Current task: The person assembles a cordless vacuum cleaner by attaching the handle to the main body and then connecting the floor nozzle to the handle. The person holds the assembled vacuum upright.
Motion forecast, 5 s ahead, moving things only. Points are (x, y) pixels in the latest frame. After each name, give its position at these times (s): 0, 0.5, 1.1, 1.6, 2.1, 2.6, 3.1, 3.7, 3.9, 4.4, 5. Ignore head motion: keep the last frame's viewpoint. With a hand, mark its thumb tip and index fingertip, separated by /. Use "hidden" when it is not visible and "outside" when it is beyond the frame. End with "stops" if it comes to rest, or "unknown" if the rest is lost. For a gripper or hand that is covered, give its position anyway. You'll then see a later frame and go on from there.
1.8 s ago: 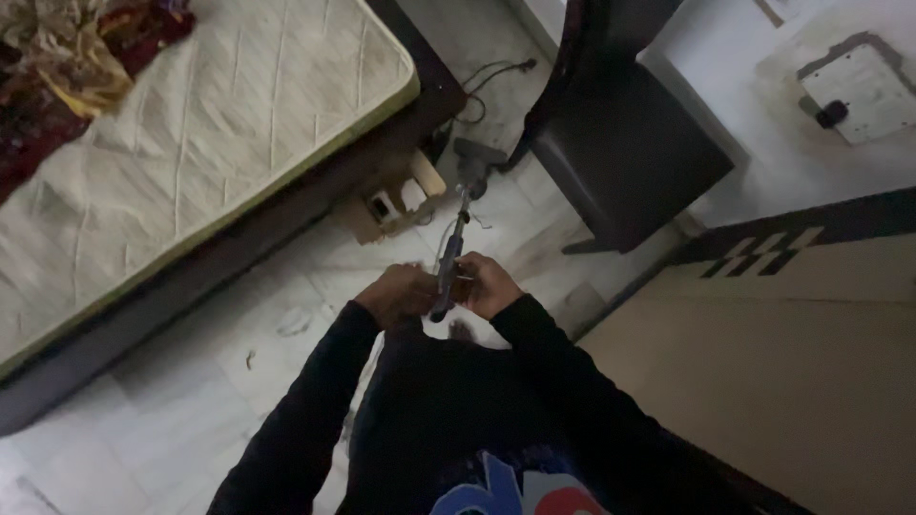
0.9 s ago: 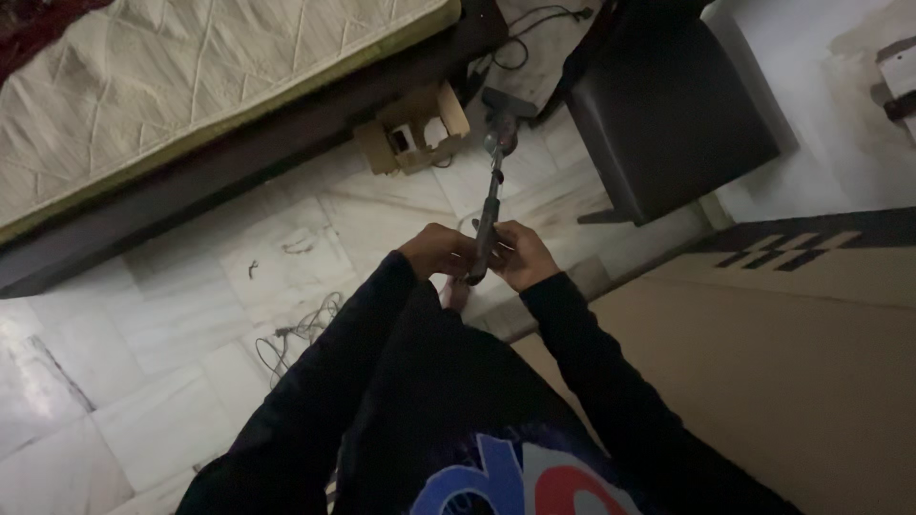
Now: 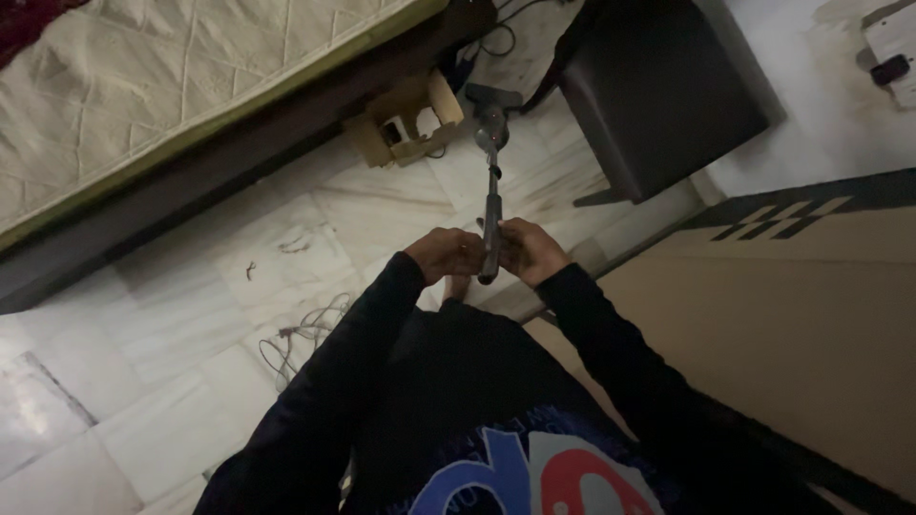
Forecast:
grey stick vacuum cleaner: (494, 173) (474, 195) (458, 218) (462, 211) (465, 212) (429, 229) (394, 249) (375, 239) (377, 225) (388, 202) (398, 179)
left hand: (479, 241)/(485, 245) (450, 258)/(456, 264) (432, 283)/(438, 286) (441, 261)/(447, 266) (443, 280)/(443, 287) (387, 306)/(399, 296) (339, 297)/(337, 306) (304, 275)/(315, 281) (306, 253)/(316, 261) (320, 231)/(330, 242) (332, 217)/(342, 225)
right hand: (502, 220)/(492, 226) (477, 236)/(463, 244) (463, 261)/(453, 264) (471, 243)/(459, 251) (467, 262)/(450, 264) (422, 271)/(406, 273) (376, 289)/(366, 293) (353, 267)/(340, 272) (356, 249)/(343, 252) (369, 225)/(354, 232) (377, 204)/(359, 208)

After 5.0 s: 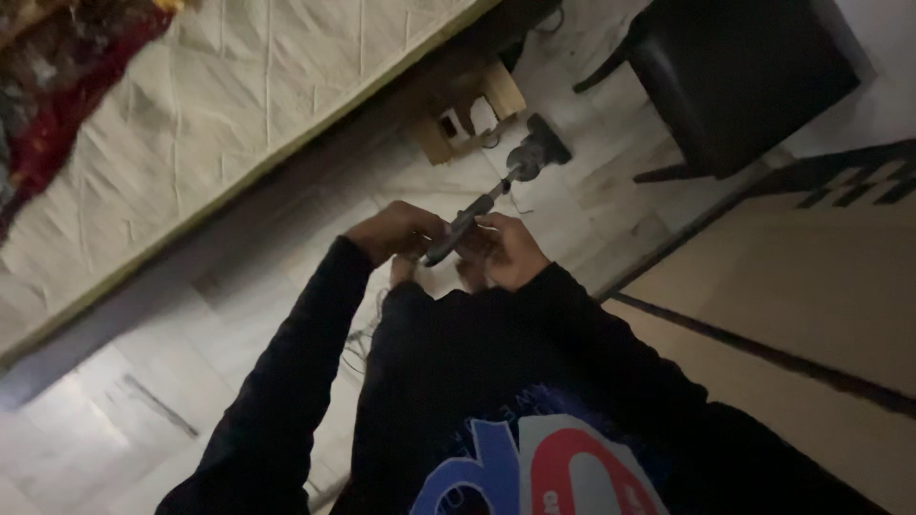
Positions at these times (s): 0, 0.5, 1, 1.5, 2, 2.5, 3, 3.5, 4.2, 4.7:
grey stick vacuum cleaner: (502, 187) (475, 167) (451, 174) (449, 187) (453, 214) (418, 228) (370, 251) (343, 258) (338, 259) (333, 267)
left hand: (439, 231)/(447, 237) (407, 233)/(418, 231) (400, 220)/(407, 229) (401, 242)/(398, 251) (402, 284)/(410, 273) (380, 266)/(384, 273) (308, 310)/(320, 299) (297, 313)/(304, 305) (292, 314)/(299, 305) (283, 323)/(295, 313)
right hand: (483, 214)/(464, 219) (449, 204)/(438, 205) (432, 214)/(417, 212) (434, 224)/(416, 225) (444, 245)/(432, 251) (409, 259)/(397, 262) (354, 284)/(341, 286) (338, 285)/(328, 289) (337, 291)/(329, 291) (322, 301)/(308, 302)

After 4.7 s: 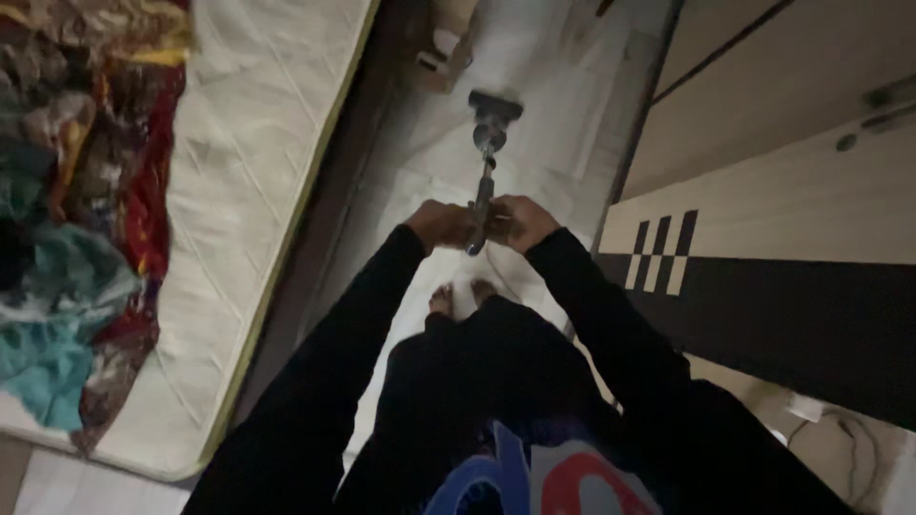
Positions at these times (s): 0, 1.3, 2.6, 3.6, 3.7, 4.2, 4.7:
grey stick vacuum cleaner: (488, 164) (554, 199) (588, 177) (582, 152) (588, 150) (616, 142) (627, 143)
left hand: (469, 238)/(471, 227) (583, 284)/(589, 275) (664, 216)/(669, 225) (651, 193)/(658, 201) (651, 190)/(658, 198) (678, 186)/(688, 190) (706, 184)/(709, 181)
right hand: (498, 198)/(485, 205) (609, 228)/(597, 237) (670, 186)/(654, 204) (645, 155)/(636, 180) (644, 155)/(641, 179) (655, 155)/(655, 170) (685, 158)/(685, 163)

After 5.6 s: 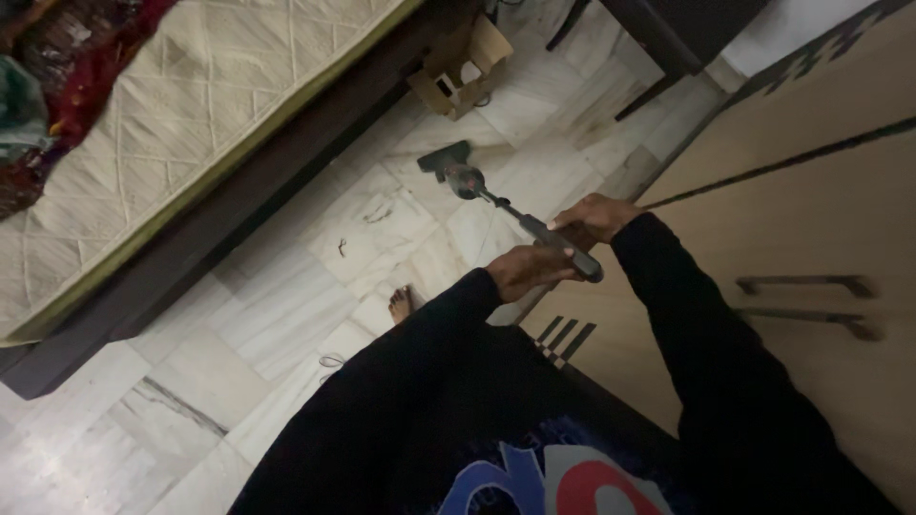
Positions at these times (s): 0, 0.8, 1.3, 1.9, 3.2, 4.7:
grey stick vacuum cleaner: (501, 203) (499, 189) (503, 180) (513, 200) (474, 151) (486, 131)
left hand: (567, 253)/(582, 259) (530, 206)/(560, 239) (562, 229)/(577, 232) (585, 252)/(595, 253) (533, 205)/(548, 209) (555, 174)/(568, 175)
right hand: (554, 224)/(554, 233) (566, 174)/(549, 228) (562, 171)/(549, 217) (563, 229)/(573, 234) (522, 179)/(523, 183) (540, 151)/(543, 154)

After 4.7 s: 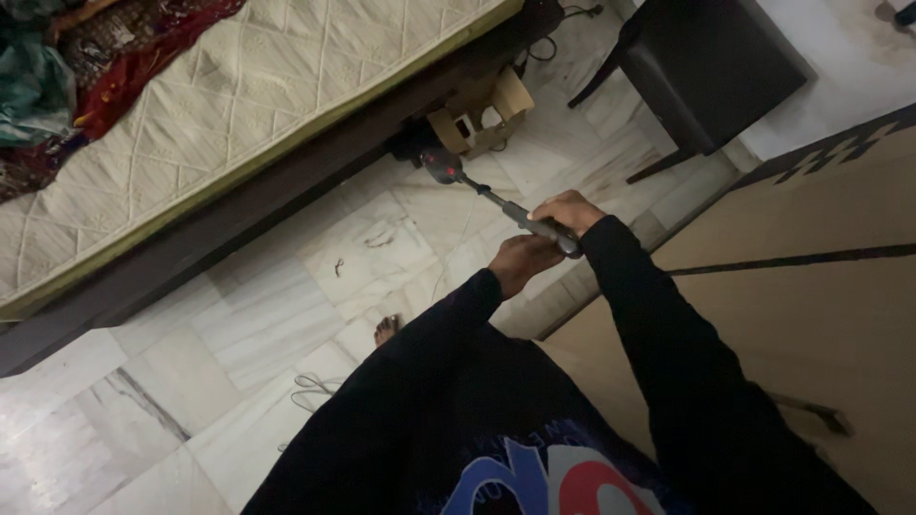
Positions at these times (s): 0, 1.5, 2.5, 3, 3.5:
left hand: (545, 238)/(556, 239) (538, 257)/(549, 262) (540, 234)/(553, 236) (540, 231)/(551, 236) (515, 220)/(547, 237)

